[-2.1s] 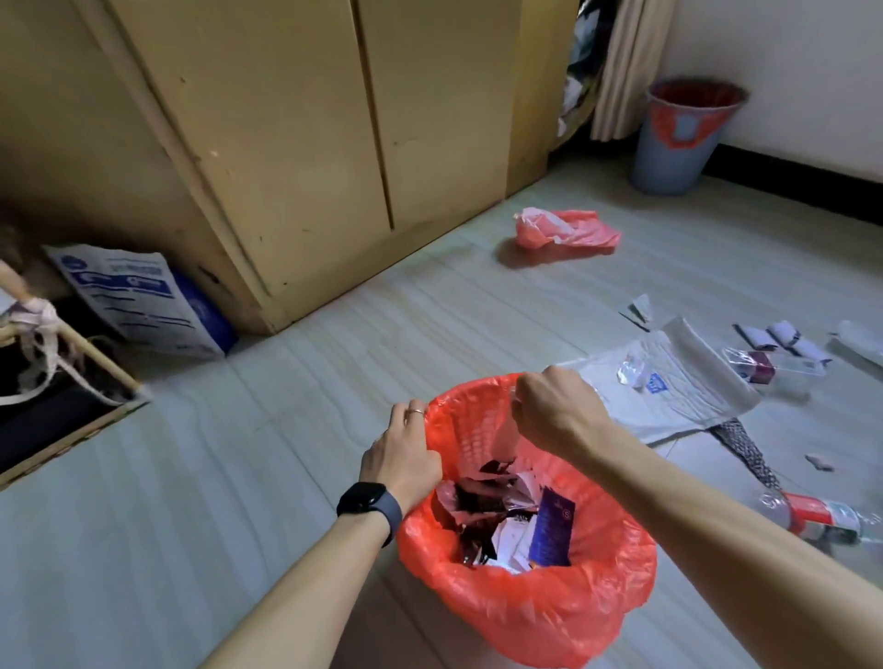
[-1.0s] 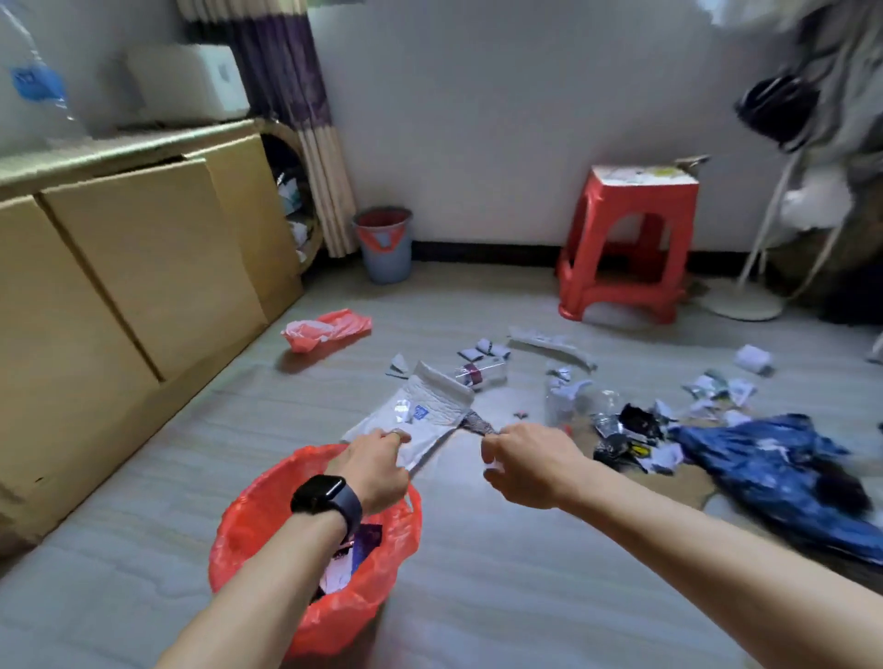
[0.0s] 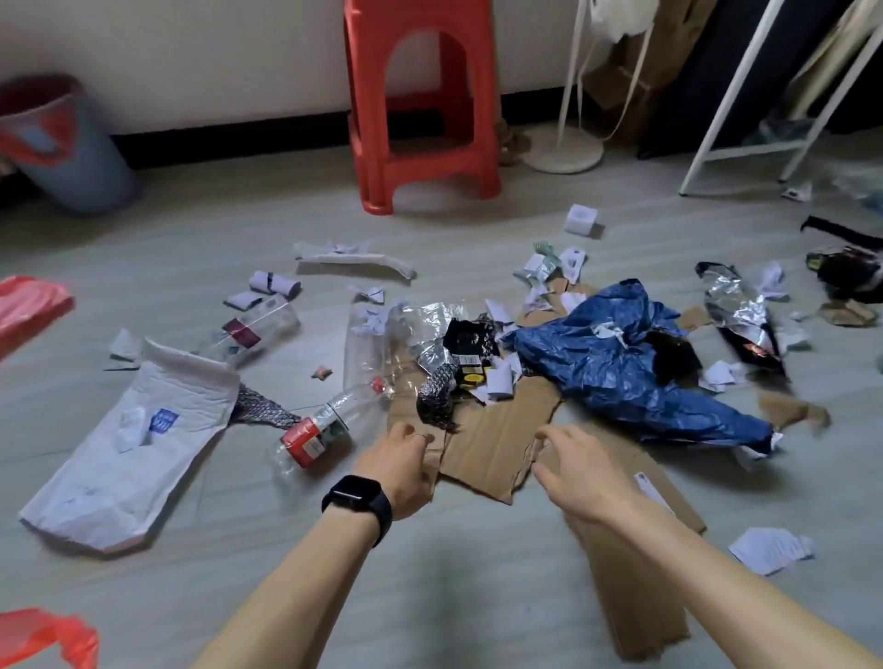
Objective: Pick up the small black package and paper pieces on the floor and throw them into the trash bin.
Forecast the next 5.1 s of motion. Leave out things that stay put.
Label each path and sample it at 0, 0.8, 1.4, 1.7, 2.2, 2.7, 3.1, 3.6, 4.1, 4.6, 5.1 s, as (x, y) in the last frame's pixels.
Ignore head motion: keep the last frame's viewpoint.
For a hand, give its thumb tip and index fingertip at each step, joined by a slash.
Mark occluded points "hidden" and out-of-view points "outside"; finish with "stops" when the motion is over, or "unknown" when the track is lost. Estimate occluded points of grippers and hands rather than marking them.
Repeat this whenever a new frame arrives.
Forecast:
trash bin with red liner: (41, 641) (41, 641) (41, 641) (41, 641) (41, 641) (41, 641) (41, 641) (41, 641) (41, 641) outside outside
black and yellow snack wrapper with paper: (470, 352) (460, 366) (428, 390) (358, 396) (245, 541) (316, 608) (156, 631) outside outside outside outside
left hand: (430, 470)/(433, 430) (429, 407)/(432, 405) (341, 351)/(343, 331) (259, 419)/(306, 437) (190, 535)/(200, 495) (317, 572)/(333, 536) (203, 571)/(223, 501) outside outside outside outside
right hand: (534, 463)/(534, 433) (481, 379)/(475, 380) (458, 428)/(458, 428) (353, 473)/(352, 453) (358, 558)/(372, 493) (282, 573)/(311, 488) (203, 623)/(210, 516) outside outside outside outside

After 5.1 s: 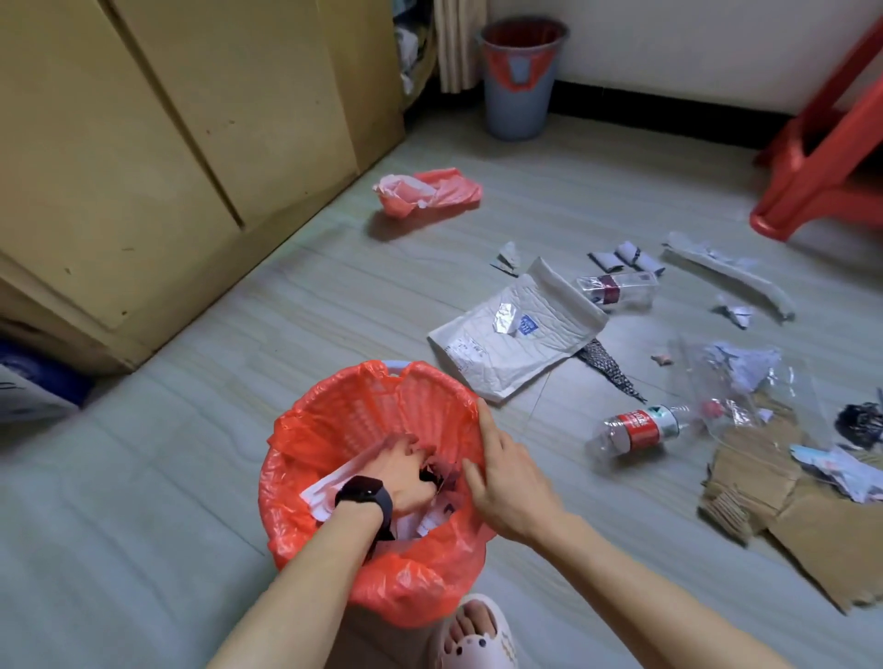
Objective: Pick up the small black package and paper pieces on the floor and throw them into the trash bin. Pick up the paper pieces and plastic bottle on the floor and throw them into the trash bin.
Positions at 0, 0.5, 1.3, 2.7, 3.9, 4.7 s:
trash bin with red liner: (378, 490) (387, 449) stops
bunch of printed paper pieces: (842, 469) (842, 469) (842, 469) (812, 473) outside (612, 439)
left hand: (431, 473)/(435, 446) (671, 398)/(692, 382) outside (779, 467)/(791, 449) outside (637, 410)/(614, 379)
right hand: (465, 459)/(481, 396) (881, 506)/(874, 436) outside (846, 466)/(836, 458) outside (631, 425)/(626, 408)

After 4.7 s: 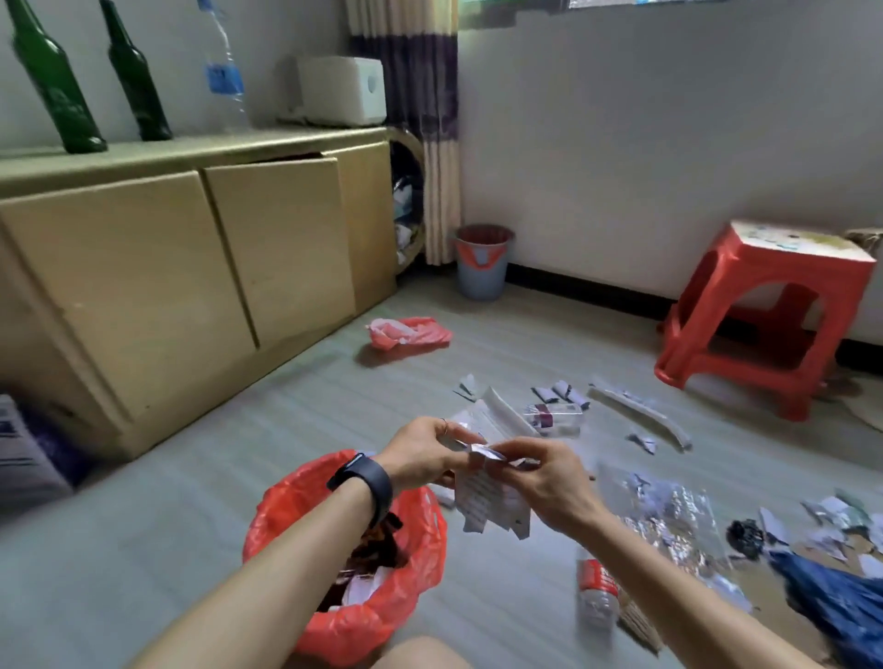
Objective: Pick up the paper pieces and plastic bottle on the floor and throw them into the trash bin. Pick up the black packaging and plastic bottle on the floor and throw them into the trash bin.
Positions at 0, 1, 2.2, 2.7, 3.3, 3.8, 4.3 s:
trash bin with red liner: (348, 555) (338, 571) (317, 524) stops
bunch of printed paper pieces: (490, 490) (362, 569) hidden hidden hidden hidden hidden
white padded envelope: (490, 418) (490, 418) (490, 418) (468, 446) (439, 466) (457, 477) (457, 477)
small clear plastic scrap: (457, 435) (457, 435) (457, 435) (457, 428) (417, 454) (478, 462) (507, 425)
black bubble wrap piece: (537, 474) (537, 474) (537, 474) (537, 474) (505, 461) (541, 481) (530, 454)
left hand: (490, 458)/(484, 444) (358, 571)/(361, 531) (485, 455)/(486, 440) (463, 449)/(467, 428) (442, 459)/(433, 450) (479, 450)/(483, 454) (526, 433)/(528, 423)
right hand: (487, 467)/(483, 456) (408, 532)/(420, 484) (601, 481)/(602, 463) (580, 481)/(571, 471) (517, 474)/(517, 478) (534, 470)/(533, 465) (517, 414)/(517, 418)

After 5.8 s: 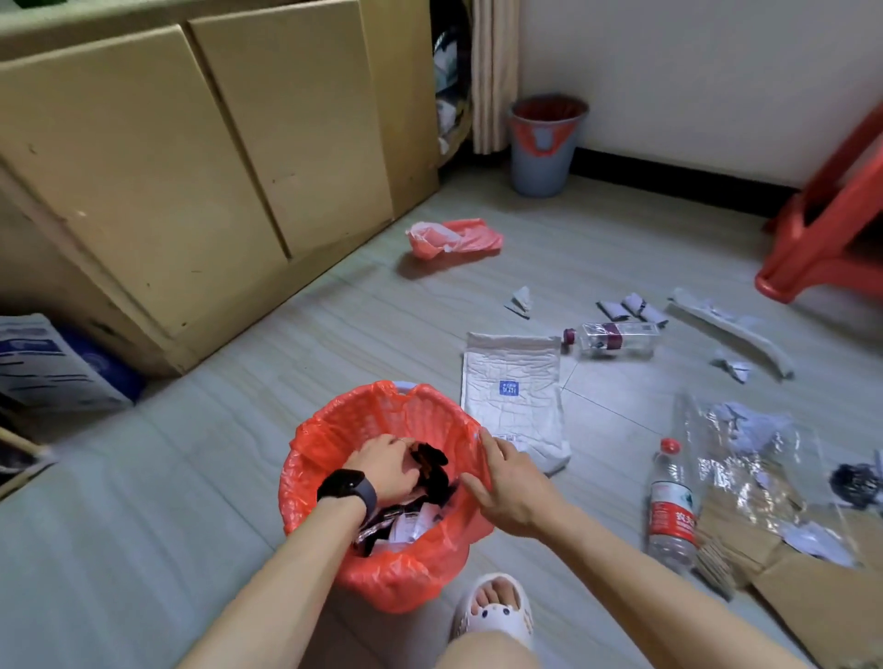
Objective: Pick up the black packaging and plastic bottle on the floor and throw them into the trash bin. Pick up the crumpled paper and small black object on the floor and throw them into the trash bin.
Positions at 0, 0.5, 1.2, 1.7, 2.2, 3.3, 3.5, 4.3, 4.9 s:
trash bin with red liner: (386, 494) (393, 466) stops
crumpled white paper: (753, 428) (753, 428) (753, 428) (759, 426) (754, 447) (675, 483) (698, 467) (706, 483) (567, 343)
white paper scrap: (817, 541) (817, 541) (817, 541) (817, 541) (817, 541) (853, 565) (862, 537) (817, 536) (711, 446)
small crumpled black plastic: (855, 484) (855, 484) (855, 484) (855, 484) (855, 484) (855, 484) (855, 484) (837, 484) (696, 379)
clear plastic sheet: (752, 462) (752, 462) (752, 462) (752, 462) (765, 476) (665, 432) stops
left hand: (416, 468)/(413, 439) (570, 385)/(573, 341) (727, 440)/(726, 420) (749, 440)/(762, 411) (745, 426)/(754, 426) (674, 468)/(673, 474) (692, 453)/(693, 460) (693, 474)/(701, 478) (555, 351)/(562, 344)
right hand: (463, 470)/(483, 421) (751, 391)/(756, 325) (846, 501)/(859, 479) (763, 475)/(758, 465) (862, 503)/(863, 501) (853, 541)/(863, 535) (865, 510)/(876, 504) (840, 501)/(832, 498) (705, 402)/(700, 394)

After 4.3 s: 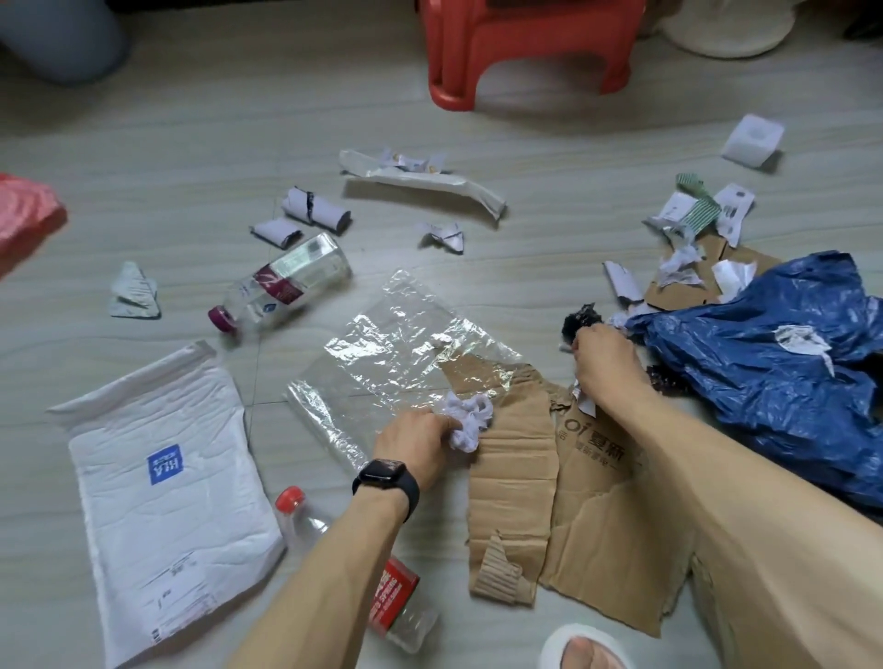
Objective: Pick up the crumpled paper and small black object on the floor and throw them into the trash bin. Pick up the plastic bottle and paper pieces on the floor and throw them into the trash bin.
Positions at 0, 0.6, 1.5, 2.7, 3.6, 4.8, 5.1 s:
crumpled white paper: (468, 418) outside outside hidden hidden hidden hidden
white paper scrap: (584, 397) (331, 617) hidden hidden hidden hidden hidden
small crumpled black plastic: (581, 324) (272, 439) outside stops
folded paper scrap: (444, 237) (444, 237) (444, 237) (444, 237) (430, 235) (421, 232) (444, 291)
paper scrap with colored print: (411, 161) (411, 161) (411, 161) (411, 161) (411, 161) (411, 194) (417, 244)
translucent white packaging bag: (425, 181) (425, 181) (425, 181) (425, 181) (425, 181) (455, 185) (465, 243)
left hand: (444, 432)/(457, 424) outside outside (287, 374)/(300, 359) (296, 240)/(282, 227) (392, 222)/(395, 222) (395, 272)/(396, 273)
right hand: (588, 350)/(581, 349) (255, 564)/(229, 560) outside (427, 320)/(424, 305) (435, 250)/(439, 223) (430, 238)/(436, 236) (461, 284)/(460, 281)

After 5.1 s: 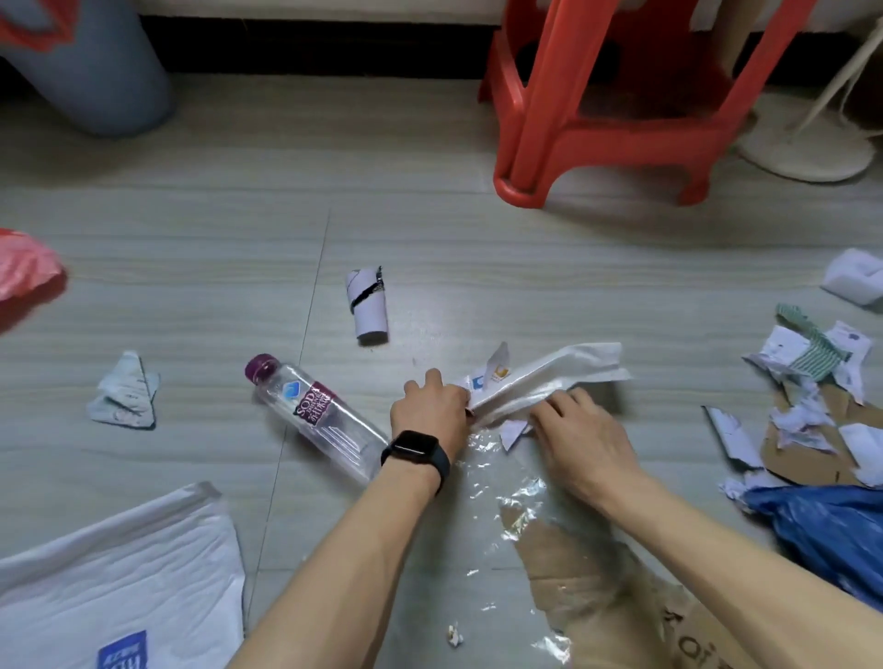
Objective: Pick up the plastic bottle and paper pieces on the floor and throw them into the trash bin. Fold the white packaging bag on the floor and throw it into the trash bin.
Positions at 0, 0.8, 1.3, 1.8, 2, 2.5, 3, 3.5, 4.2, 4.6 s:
folded paper scrap: (516, 432) outside hidden hidden hidden hidden hidden hidden hidden hidden
paper scrap with colored print: (488, 372) (368, 576) hidden hidden hidden hidden hidden hidden hidden hidden
translucent white packaging bag: (549, 379) (398, 595) outside outside outside outside (383, 587) outside hidden hidden
left hand: (458, 404)/(456, 401) (367, 568)/(331, 583) unknown
right hand: (540, 429)/(536, 421) (542, 552)/(538, 545) unknown

